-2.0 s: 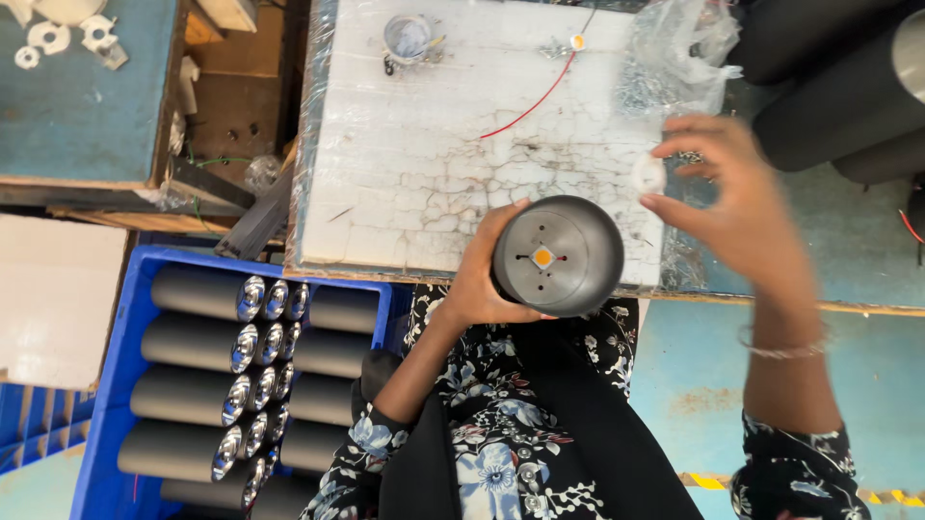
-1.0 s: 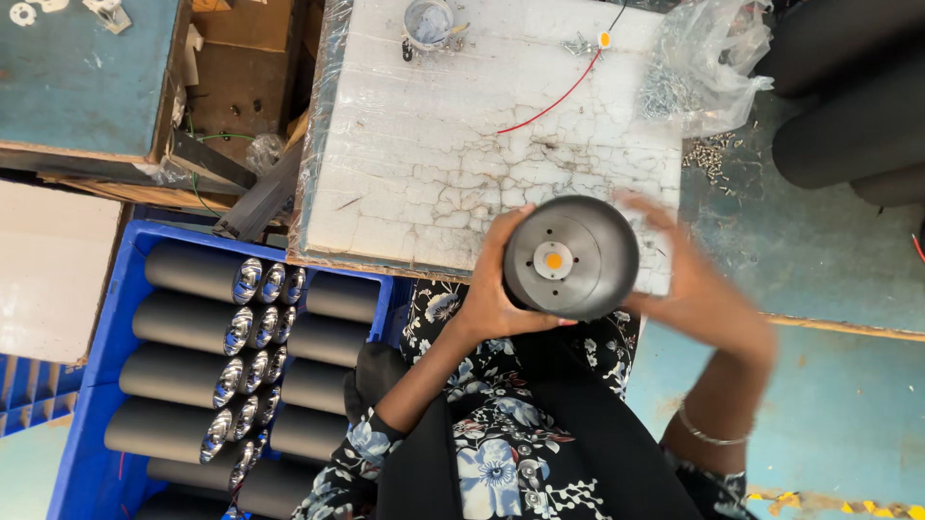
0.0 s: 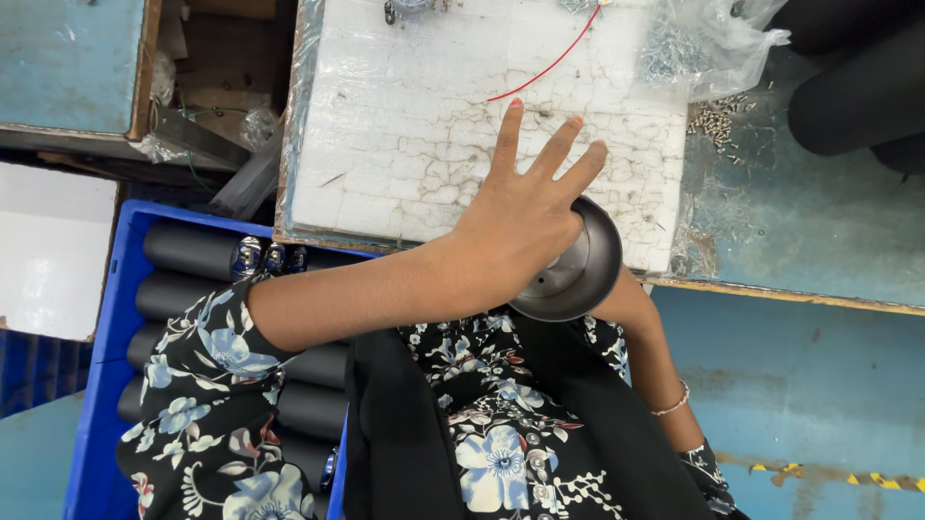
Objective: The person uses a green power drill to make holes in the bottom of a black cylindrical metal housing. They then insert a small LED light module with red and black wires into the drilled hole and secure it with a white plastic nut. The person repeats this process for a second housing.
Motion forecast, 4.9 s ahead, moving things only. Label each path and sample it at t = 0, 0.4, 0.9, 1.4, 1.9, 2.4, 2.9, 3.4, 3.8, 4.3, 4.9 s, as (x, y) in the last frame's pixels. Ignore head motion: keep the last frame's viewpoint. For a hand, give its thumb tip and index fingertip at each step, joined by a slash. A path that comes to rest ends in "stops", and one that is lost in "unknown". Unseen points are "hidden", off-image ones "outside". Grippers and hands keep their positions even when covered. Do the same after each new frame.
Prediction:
black cylindrical housing: (568, 263) (567, 265) (573, 275) (569, 239) (575, 226) (587, 225) (602, 221) stops
left hand: (524, 246)/(521, 242) (528, 250)/(527, 237) (545, 238)/(546, 239) (554, 221)/(552, 212) (541, 217)/(544, 208) (557, 212)/(564, 200) (565, 220)/(581, 197) (561, 228)/(576, 205) (563, 220)/(580, 195) stops
right hand: (556, 301)/(561, 243) (558, 305)/(566, 244) (555, 304)/(563, 229) (583, 263)/(573, 166) (725, 137)/(736, 133) outside outside outside outside outside outside

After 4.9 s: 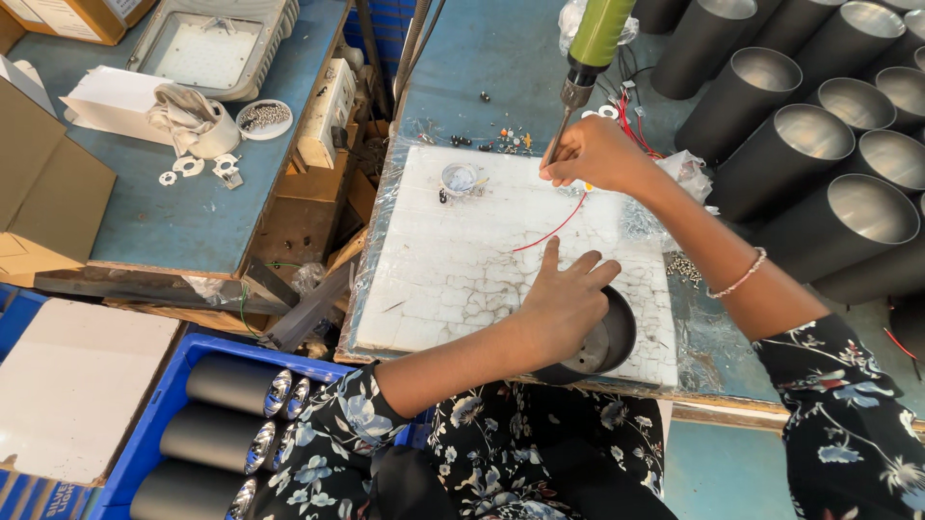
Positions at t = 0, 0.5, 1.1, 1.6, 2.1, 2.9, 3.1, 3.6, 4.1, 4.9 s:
green power drill: (596, 40) (607, 31) (619, 31) (751, 183) (727, 305) (691, 292) (687, 293) (683, 253) (849, 197) (798, 192)
left hand: (572, 329)/(581, 315) (572, 328)/(577, 317) (576, 332)/(580, 322) (580, 335)/(581, 323) (582, 336)/(582, 322) (589, 327)/(587, 327) (588, 328)/(585, 323) (594, 326)/(594, 315) (564, 312)/(571, 317) (568, 264)/(596, 256)
right hand: (544, 174)/(546, 168) (565, 140)/(570, 134) (689, 1)/(685, 8) (790, 216)/(767, 219) (736, 279)/(725, 325) (801, 341)/(711, 271) (801, 349)/(698, 272) (775, 264)/(687, 253) outside/(842, 177) (843, 186)/(778, 185)

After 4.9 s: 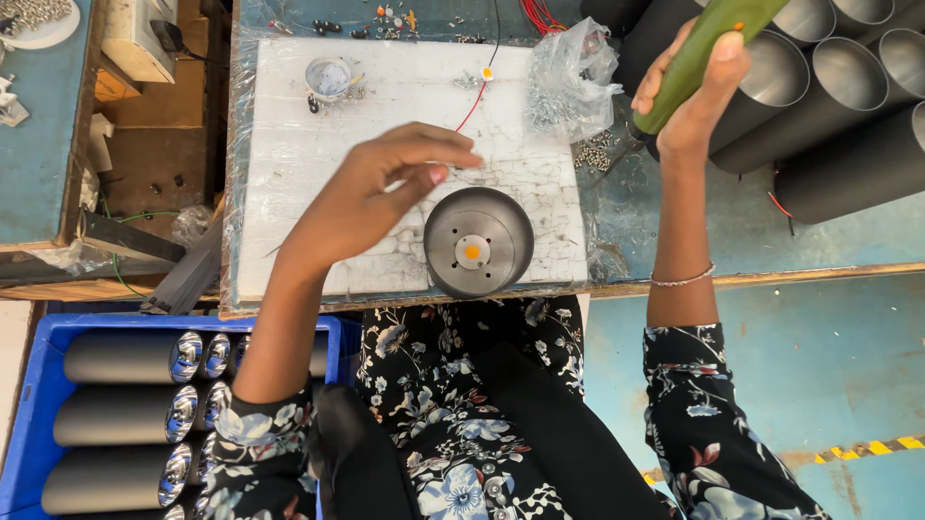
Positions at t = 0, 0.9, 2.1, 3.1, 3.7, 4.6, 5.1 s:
green power drill: (697, 61) (602, 4) (597, 26) (666, 34) (618, 83) (621, 97) (604, 103)
left hand: (441, 179)/(472, 165) (505, 150)/(508, 148) (525, 139)/(515, 130) (518, 274)/(397, 207) (506, 305)/(425, 211) (476, 266)/(453, 239) (480, 261)/(460, 225)
right hand: (741, 49)/(679, 54) outside outside outside (774, 75)/(618, 72) (775, 92)/(612, 100) (737, 108)/(589, 116)

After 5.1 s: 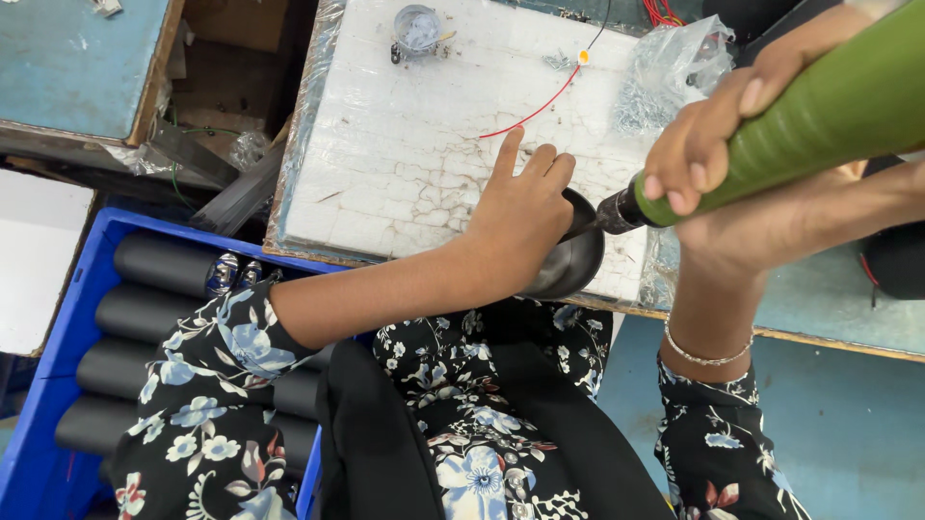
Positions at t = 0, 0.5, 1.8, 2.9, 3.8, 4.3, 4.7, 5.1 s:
black cylindrical housing: (556, 247) (560, 246) (539, 255) (528, 258) (545, 260) (564, 275) (630, 300) outside
white plastic ring: hidden hidden (531, 255) (531, 249) (534, 248) (537, 250) (602, 278) hidden
green power drill: (792, 127) (789, 139) (752, 166) (718, 153) (710, 119) (742, 1) outside outside
left hand: (551, 262)/(539, 218) (552, 255)/(545, 221) (519, 217)/(566, 183) (522, 209)/(547, 187) (522, 219)/(551, 191) (521, 241)/(553, 225) (609, 254)/(602, 257) (558, 167)/(569, 165)
right hand: outside/(753, 137) outside/(724, 160) (834, 275)/(651, 173) (743, 275)/(613, 171) (747, 53)/(721, 60) (752, 38)/outside (583, 339)/(686, 246) (822, 296)/outside

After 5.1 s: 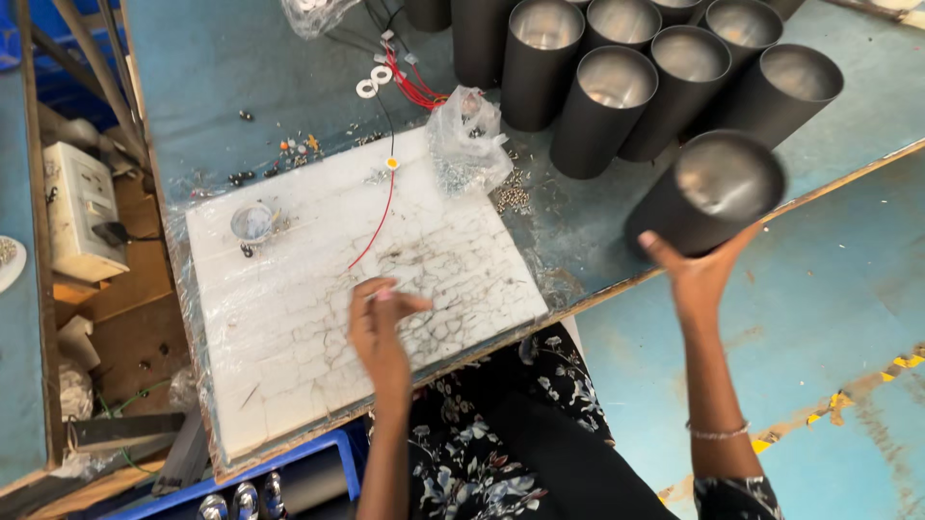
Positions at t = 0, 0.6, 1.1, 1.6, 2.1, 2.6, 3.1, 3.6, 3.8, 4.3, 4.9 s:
black cylindrical housing: (705, 195) (723, 147) (714, 57) (624, 171) stops
green power drill: (323, 82) (267, 25) (267, 25) (267, 25) (267, 25) (267, 25) (267, 25) hidden hidden hidden hidden
black cylindrical housing: (428, 13) (428, 13) (428, 13) (428, 13) outside (386, 175) (409, 312) (411, 327) (426, 334) (403, 310) (390, 318)
left hand: (382, 288)/(394, 278) (413, 285)/(420, 278) (426, 290)/(432, 284) (425, 290)/(428, 291) (422, 292)/(423, 290) (427, 298)/(422, 289) (431, 351)/(330, 300) (420, 378)/(361, 292) (420, 388)/(381, 291) (382, 228)/(358, 225) (355, 219)/(351, 219)
right hand: (645, 238)/(746, 198) (686, 191)/(743, 139) (668, 118)/(730, 44) outside outside (457, 129)/(467, 119) (446, 288)/(432, 267) (447, 367)/(427, 308) (462, 365)/(447, 306) (416, 371)/(409, 319) (413, 372)/(404, 325)

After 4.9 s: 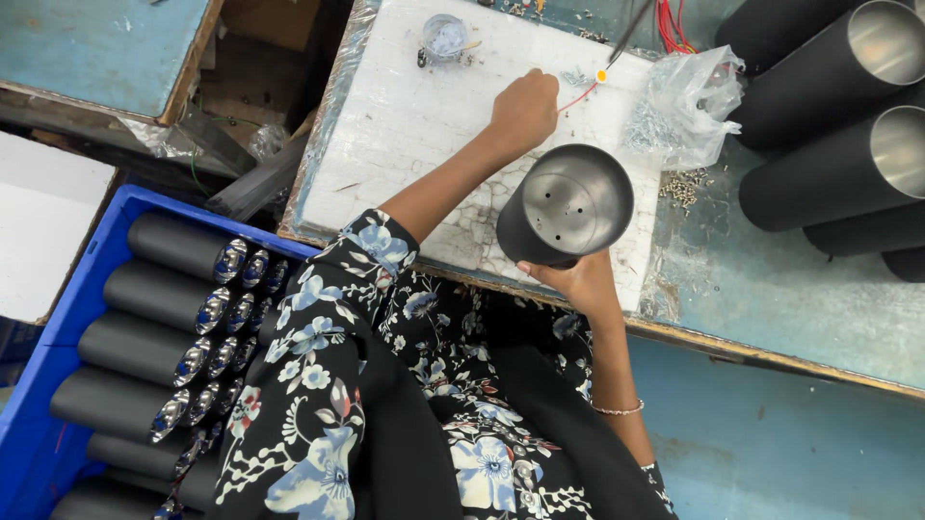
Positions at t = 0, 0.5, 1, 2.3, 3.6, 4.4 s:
black cylindrical housing: (565, 209) (572, 210) (572, 210) (591, 237) (586, 216) (583, 215)
LED module with red and black wires: (601, 75) (633, 76) (721, 83) (614, 199) (632, 204) (611, 195)
left hand: (551, 102)/(547, 98) (554, 86)/(538, 79) (553, 55)/(530, 44) (571, 188)/(562, 189) (576, 179)/(567, 172) (556, 208)/(555, 197)
right hand: (521, 269)/(543, 226) (668, 168)/(732, 111) (789, 106)/(788, 120) (626, 259)/(642, 244) (601, 229)/(614, 213) (597, 240)/(611, 232)

